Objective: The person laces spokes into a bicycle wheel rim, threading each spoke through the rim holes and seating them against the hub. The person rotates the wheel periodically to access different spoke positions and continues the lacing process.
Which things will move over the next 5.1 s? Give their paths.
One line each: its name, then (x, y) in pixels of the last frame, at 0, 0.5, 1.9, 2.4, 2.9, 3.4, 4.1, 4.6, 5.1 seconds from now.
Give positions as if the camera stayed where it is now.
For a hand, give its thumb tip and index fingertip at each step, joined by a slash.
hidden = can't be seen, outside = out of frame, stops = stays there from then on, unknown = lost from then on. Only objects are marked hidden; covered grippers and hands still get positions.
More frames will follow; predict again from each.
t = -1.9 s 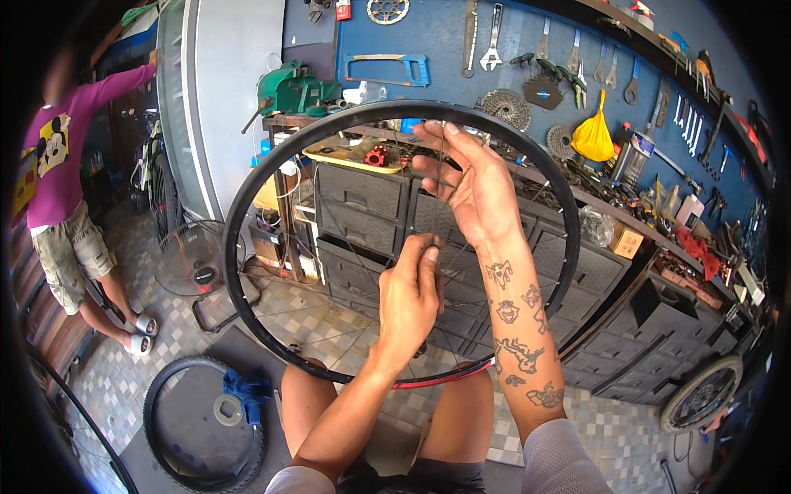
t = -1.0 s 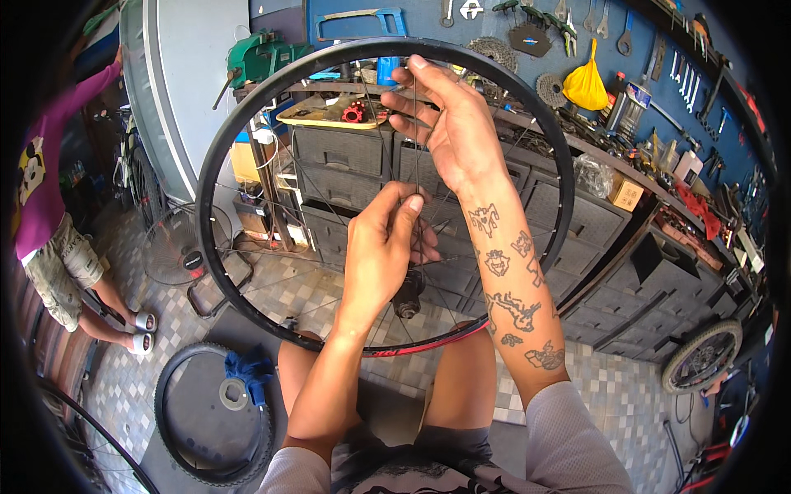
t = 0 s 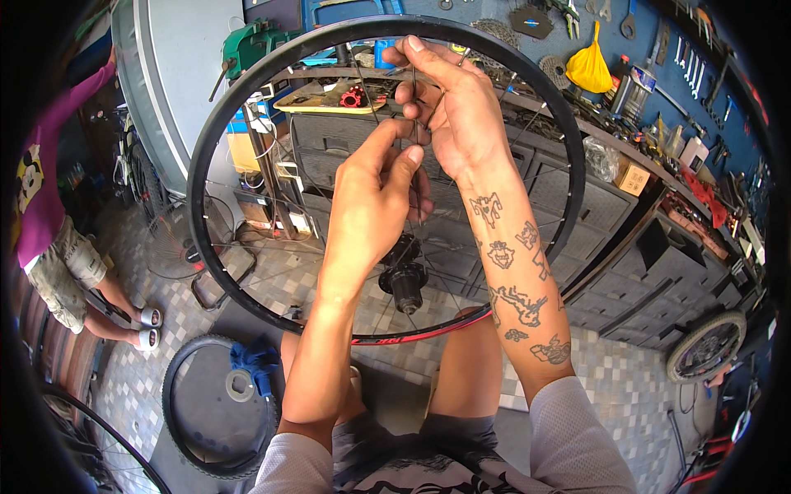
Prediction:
black bicycle wheel with red label: (386, 185) (387, 191) (402, 181) (410, 184) (393, 192) (380, 191) (399, 184) (395, 182) (392, 179)
left hand: (417, 149)/(423, 137) (424, 165)/(431, 157) (412, 46)/(408, 56) (404, 45)/(408, 53) (413, 53)/(401, 54) (434, 178)/(418, 164) (436, 192)/(431, 193) (436, 195)/(435, 200) (439, 200)/(435, 202)
right hand: (414, 41)/(398, 49) (421, 40)/(403, 51) (435, 8)/(455, 62) (427, 11)/(450, 63) (433, 10)/(454, 59) (470, 12)/(485, 26) (440, 84)/(468, 61) (439, 51)/(435, 42) (444, 53)/(419, 57)

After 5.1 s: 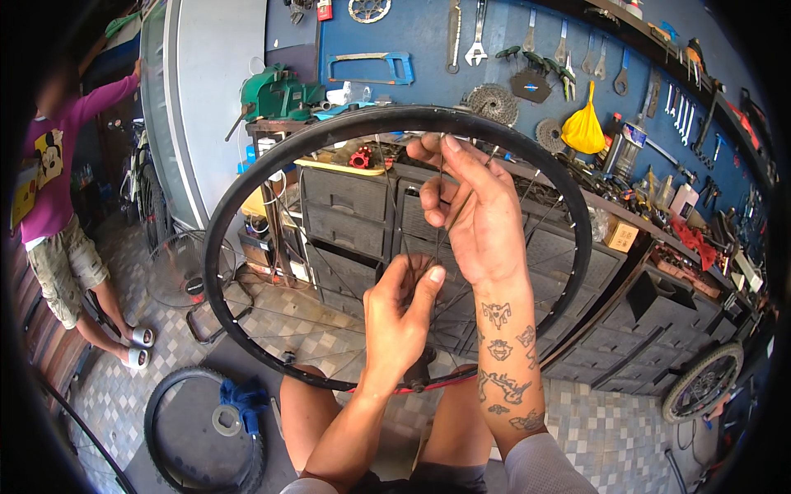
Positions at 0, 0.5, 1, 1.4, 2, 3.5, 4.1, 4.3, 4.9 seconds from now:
black bicycle wheel with red label: (397, 249) (398, 251) (397, 247) (399, 244) (400, 249) (392, 251) (388, 262) (388, 267) (395, 262)
left hand: (437, 268)/(433, 269) (438, 270)/(435, 272) (437, 266)/(433, 265) (437, 265)/(433, 263) (443, 265)/(435, 263) (440, 261)/(434, 264) (447, 268)/(441, 270) (451, 276)/(448, 270) (447, 258)/(444, 248)
right hand: (449, 142)/(427, 142) (452, 139)/(424, 142) (456, 135)/(423, 143) (452, 135)/(425, 145) (451, 144)/(432, 154) (457, 139)/(433, 153) (461, 145)/(440, 164) (462, 151)/(440, 169) (464, 201)/(495, 151)

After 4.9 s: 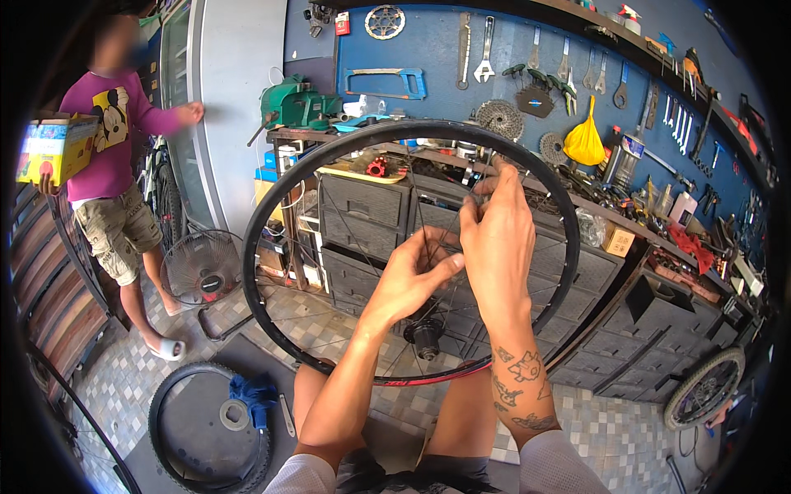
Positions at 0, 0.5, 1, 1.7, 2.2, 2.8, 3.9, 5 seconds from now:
black bicycle wheel with red label: (412, 254) (418, 247) (418, 245) (415, 243) (417, 241) (425, 243) (418, 248) (420, 266)
left hand: (457, 252)/(453, 244) (449, 243)/(455, 239) (449, 244)/(448, 232) (438, 231)/(410, 198) (471, 158)/(468, 149) (485, 168)/(486, 160) (482, 188)/(478, 177) (429, 251)/(430, 249)
right hand: (471, 203)/(497, 161) (475, 202)/(487, 169) (472, 199)/(494, 164) (464, 235)/(467, 207) (452, 249)/(462, 203) (475, 211)/(476, 180) (505, 312)/(519, 291) (419, 366)/(427, 362)

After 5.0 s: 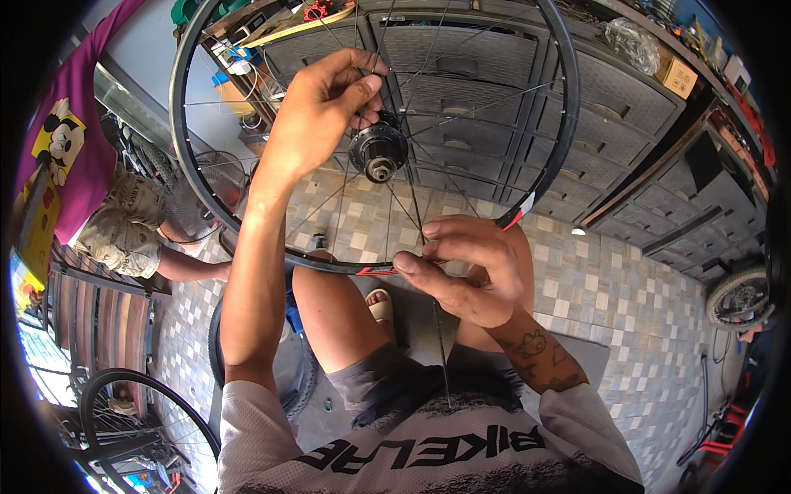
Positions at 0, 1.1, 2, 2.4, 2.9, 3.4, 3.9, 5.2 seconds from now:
black bicycle wheel with red label: (374, 105) (366, 107) (372, 114) (377, 116) (385, 116) (375, 105) (391, 199) (413, 249)
thin black spoke: (426, 263) (421, 213) (429, 191) hidden hidden hidden hidden hidden
left hand: (380, 79)/(385, 75) (367, 70)/(370, 66) (378, 63)/(365, 60) (377, 67)/(367, 65) (370, 62)/(368, 60) (368, 67)/(378, 43) (367, 129)/(378, 98) (417, 228)/(421, 232)
right hand: (398, 263)/(397, 266) (426, 199)/(423, 174) (425, 236)/(447, 199) (420, 145)/(412, 119) (386, 74)/(395, 89) (378, 66)/(376, 78) (385, 156)/(389, 157) (439, 247)/(443, 249)

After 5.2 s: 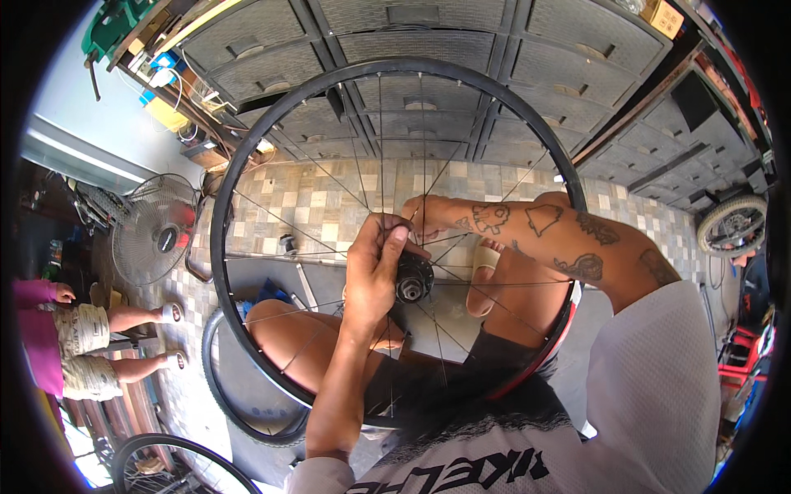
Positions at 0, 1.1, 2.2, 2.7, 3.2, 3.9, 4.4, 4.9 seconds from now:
black bicycle wheel with red label: (398, 245) (401, 237) (420, 238) (405, 255) (399, 253) (415, 250) (413, 252) (406, 249)
thin black spoke: hidden (444, 212) (295, 300) (306, 386) (336, 382) hidden hidden hidden
left hand: (403, 227)/(407, 228) (386, 227)/(386, 212) (345, 285)/(299, 279) (366, 323)/(347, 323) (388, 321)/(380, 322) (400, 303)/(412, 291) (408, 338)/(398, 312) (413, 244)/(411, 231)
right hand: (423, 232)/(428, 234) (486, 182)/(483, 183) (426, 277)/(434, 213) (415, 285)/(421, 229) (417, 285)/(420, 230) (408, 287)/(417, 233) (408, 285)/(415, 231) (431, 265)/(424, 222)

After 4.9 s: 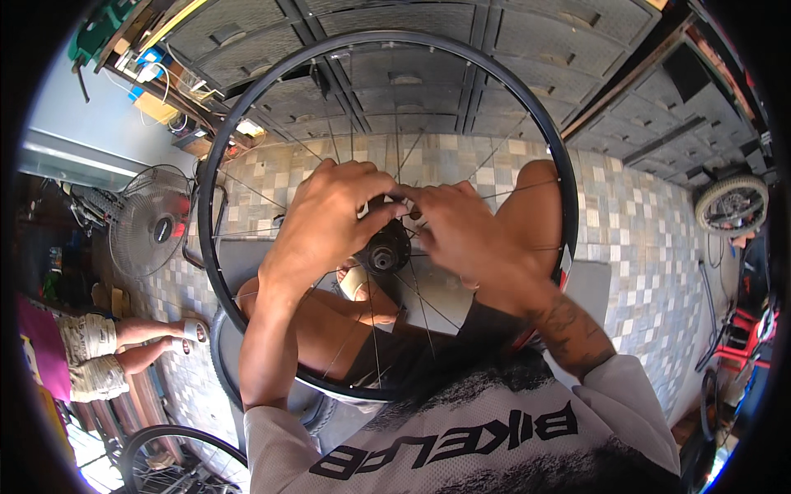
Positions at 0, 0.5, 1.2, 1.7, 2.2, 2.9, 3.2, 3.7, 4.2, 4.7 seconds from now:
black bicycle wheel with red label: (387, 216) (384, 211) (361, 219) (364, 217) (370, 219) stops
thin black spoke: hidden (429, 160) (491, 164) (351, 123) (346, 138) (349, 145) (348, 146) (359, 138) stops
left hand: (391, 209)/(389, 197) (329, 173)/(328, 169) (364, 144)/(355, 128) (345, 88)/(351, 89) (311, 93)/(325, 88) (309, 96)/(328, 102) (310, 97)/(327, 104) (315, 85)/(326, 83) stops
right hand: (415, 233)/(407, 190) (436, 112)/(443, 99) (498, 122)/(504, 66) (315, 68)/(308, 60) (322, 54)/(330, 62) (306, 70)/(306, 86) stops

